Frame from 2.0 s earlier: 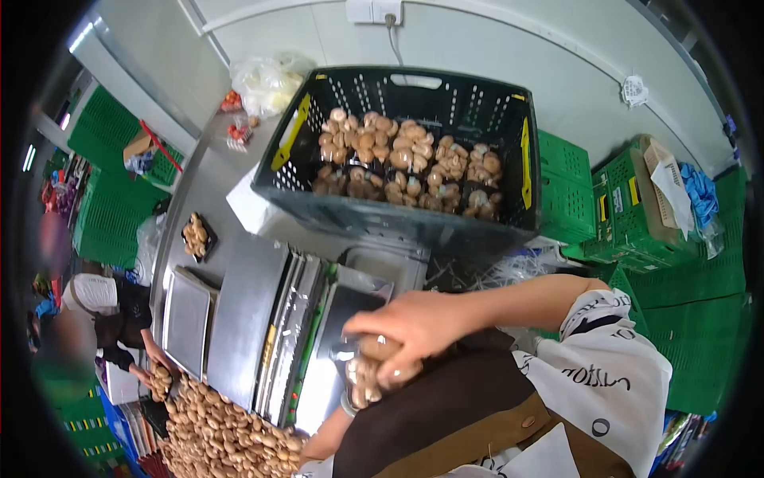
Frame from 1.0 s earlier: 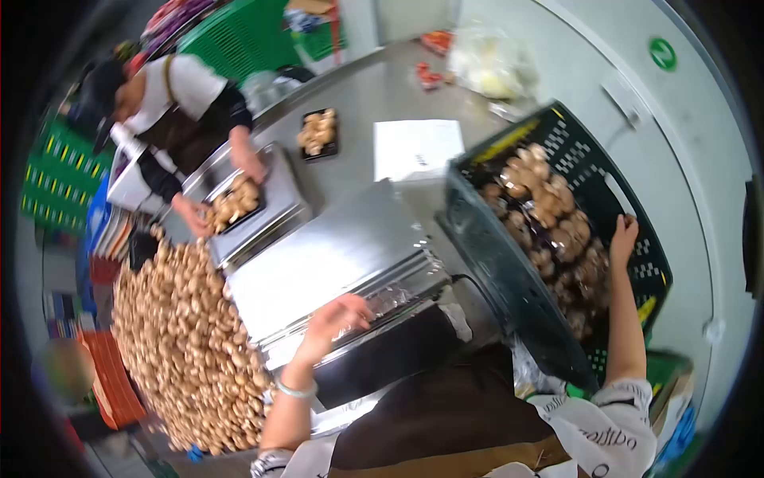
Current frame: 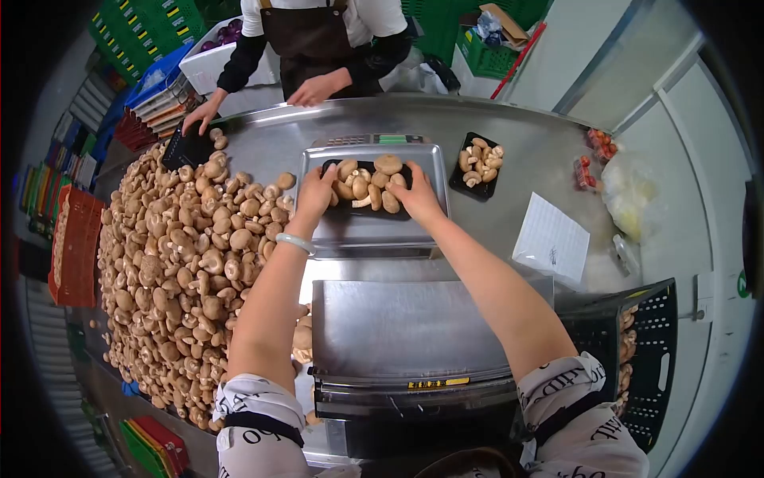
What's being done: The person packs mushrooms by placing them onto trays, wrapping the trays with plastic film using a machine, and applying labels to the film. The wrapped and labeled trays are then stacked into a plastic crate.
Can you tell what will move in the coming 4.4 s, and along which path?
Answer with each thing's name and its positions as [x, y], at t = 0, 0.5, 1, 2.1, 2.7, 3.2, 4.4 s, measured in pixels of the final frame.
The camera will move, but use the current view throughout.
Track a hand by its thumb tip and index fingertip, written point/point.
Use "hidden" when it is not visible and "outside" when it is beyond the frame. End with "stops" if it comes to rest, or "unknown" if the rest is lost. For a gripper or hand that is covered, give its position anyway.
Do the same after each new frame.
black tray of mushrooms: [365, 186] [447, 331] [447, 343] [445, 381] [471, 466] [448, 447] outside
clear plastic wrapping film: hidden [448, 406] [445, 408] [444, 370] [463, 451] [443, 389] [443, 389]
left hand: [333, 166]/[328, 172] [398, 326]/[389, 306] [346, 400]/[336, 400] [407, 353]/[405, 346] [408, 463]/[408, 470] [404, 443]/[396, 441] outside
right hand: [388, 185]/[410, 161] [477, 333]/[497, 295] [525, 387]/[535, 382] [485, 341]/[481, 335] [527, 437]/[511, 432] [486, 428]/[489, 423] outside

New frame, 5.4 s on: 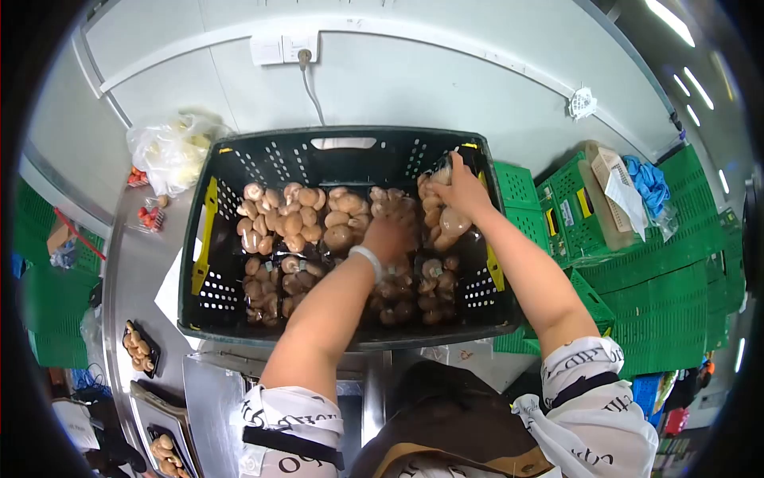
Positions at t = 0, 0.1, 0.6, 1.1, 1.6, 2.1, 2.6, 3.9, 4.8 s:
black tray of mushrooms: [444, 209] [444, 205] [429, 212] hidden hidden hidden [437, 213] stops
black tray of mushrooms: [168, 455] [168, 455] [168, 455] [168, 455] [168, 455] [167, 458] [232, 454] [233, 449] outside
clear plastic wrapping film: [288, 448] [288, 448] [288, 448] [288, 448] [288, 448] [288, 448] [288, 448] [230, 437] [308, 472]
left hand: [403, 248]/[416, 223] [401, 246]/[412, 221] [405, 242]/[410, 225] [206, 442]/[198, 425] outside [174, 476]/[174, 475] outside [206, 467]/[211, 466] outside
right hand: [432, 185]/[455, 152] [430, 181]/[452, 157] [414, 197]/[424, 185] [356, 176]/[353, 152] [161, 441]/[151, 425] [166, 447]/[150, 430] [241, 439]/[219, 423] [198, 421]/[197, 415] [295, 471]/[303, 456]

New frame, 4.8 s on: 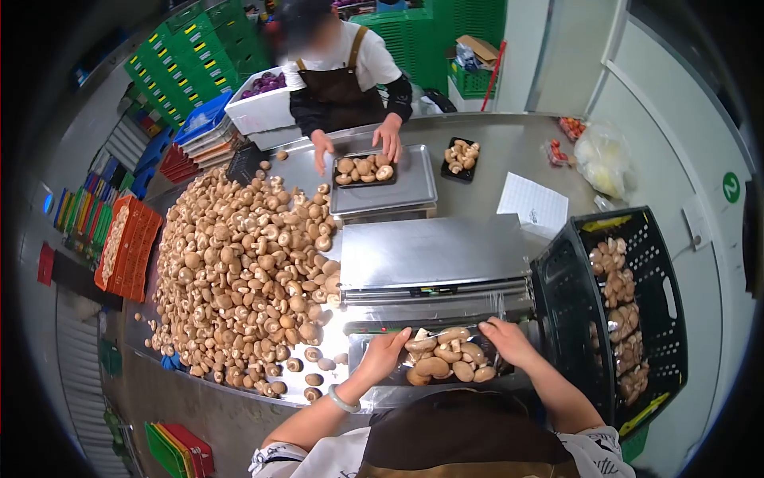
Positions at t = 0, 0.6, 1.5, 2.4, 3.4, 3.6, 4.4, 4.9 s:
black tray of mushrooms: [448, 356] [446, 366] [484, 459] [590, 266] hidden hidden hidden hidden
black tray of mushrooms: [364, 168] [364, 168] [364, 168] [364, 168] [433, 253] [434, 263] stops
clear plastic wrapping film: [444, 335] [446, 311] [446, 311] [446, 311] [446, 311] [446, 311] [438, 305] [436, 240]
left hand: [406, 331]/[405, 349] [394, 356]/[389, 354] [492, 434]/[507, 410] [513, 321]/[516, 315] [434, 238]/[428, 227] [442, 248]/[441, 236] [384, 299]/[380, 308] [393, 216]/[395, 222]
right hand: [483, 326]/[485, 331] [502, 353]/[507, 349] [494, 429]/[480, 431] [598, 265]/[599, 263] [483, 229]/[484, 210] [448, 244]/[450, 229] [492, 299]/[497, 302] [475, 215]/[477, 215]

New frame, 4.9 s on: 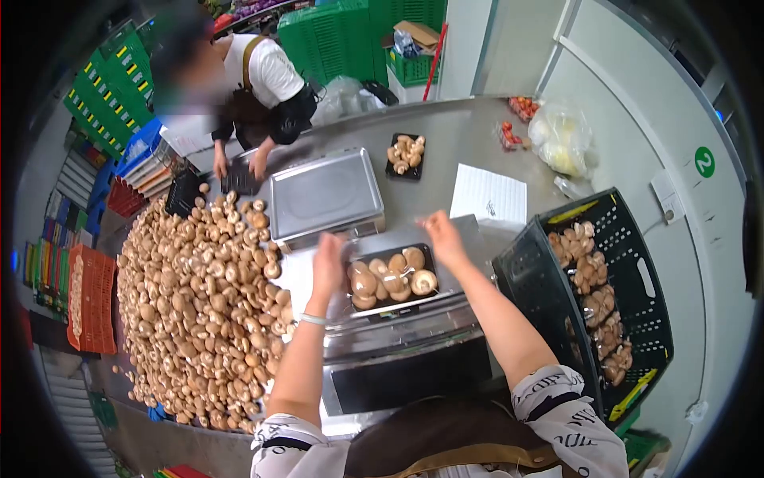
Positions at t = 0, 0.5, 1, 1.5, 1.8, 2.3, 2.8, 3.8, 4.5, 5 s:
black tray of mushrooms: [392, 278] [400, 307] [413, 365] [416, 383] [431, 397] [455, 407] [470, 455] [558, 291] hidden hidden
black tray of mushrooms: hidden hidden [296, 184] [296, 184] [296, 184] [296, 184] [296, 184] [296, 184] [362, 263] [385, 274]
clear plastic wrapping film: [388, 257] [400, 304] [409, 348] [400, 328] stops
left hand: [336, 243]/[340, 248] [361, 282]/[362, 286] [355, 348]/[357, 362] [373, 380]/[365, 377] [363, 382]/[357, 377] [448, 385]/[455, 366] [478, 459]/[493, 427] [463, 332]/[463, 333] [366, 248]/[358, 236] [355, 261]/[355, 247]
right hand: [427, 227]/[429, 226] [418, 283]/[424, 277] [451, 324]/[448, 326] [455, 360]/[463, 356] [500, 378]/[505, 374] [466, 399]/[458, 398] [513, 434]/[512, 410] [566, 298]/[564, 301] [587, 271]/[599, 248] [372, 313]/[370, 298]

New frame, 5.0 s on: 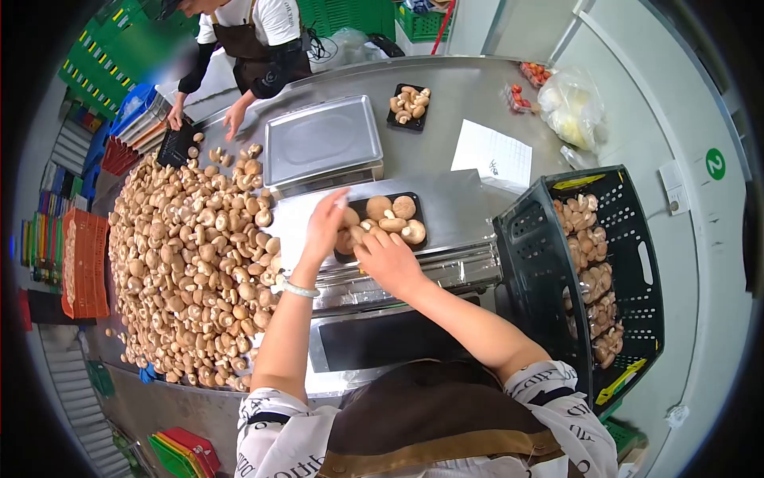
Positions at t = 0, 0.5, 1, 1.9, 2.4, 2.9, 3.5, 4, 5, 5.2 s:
black tray of mushrooms: [380, 225] [373, 225] [381, 228] [381, 228] [386, 264] [405, 344] [409, 345] [436, 353] [638, 314] [582, 307]
clear plastic wrapping film: [382, 287] [382, 287] [389, 285] [378, 220] [386, 263] [401, 309] [394, 281] stops
left hand: [349, 206]/[350, 192] [354, 215]/[352, 201] [293, 269]/[288, 273] [334, 196]/[332, 196] [345, 241]/[345, 245] [353, 317]/[354, 333] [343, 337]/[337, 339] [412, 325]/[427, 311] [513, 340]/[514, 333] [499, 319]/[500, 316]
right hand: [364, 263]/[362, 247] [374, 227]/[373, 208] [470, 252]/[479, 247] [406, 184]/[411, 184] [408, 253]/[418, 231] [427, 319]/[437, 308] [467, 329]/[470, 324] [468, 353]/[456, 346] [660, 326]/[651, 312] [600, 308]/[596, 303]

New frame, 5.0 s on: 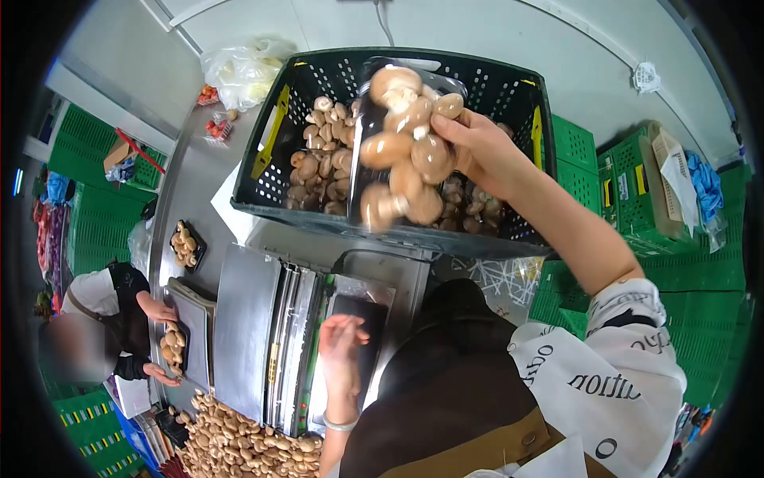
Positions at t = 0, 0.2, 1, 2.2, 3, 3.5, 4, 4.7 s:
black tray of mushrooms: [406, 143] [408, 180] hidden hidden hidden hidden hidden hidden
black tray of mushrooms: [174, 348] [174, 348] [174, 348] [174, 348] [174, 348] [301, 329] [297, 330] [370, 349]
clear plastic wrapping film: [295, 353] [295, 353] [295, 353] [295, 353] [225, 386] [264, 353] [267, 369] [290, 361]
left hand: [350, 325]/[346, 318] [326, 325]/[326, 320] [234, 373]/[230, 371] [208, 391]/[205, 383] [191, 444]/[198, 441] [231, 373]/[231, 367] [233, 398]/[247, 400] [320, 406]/[322, 410]
right hand: [437, 115]/[419, 117] [416, 159]/[413, 158] [399, 188]/[394, 176] [220, 329]/[215, 314] [196, 306]/[201, 314] [236, 333]/[242, 325] [241, 346]/[250, 335] [335, 332]/[345, 329]

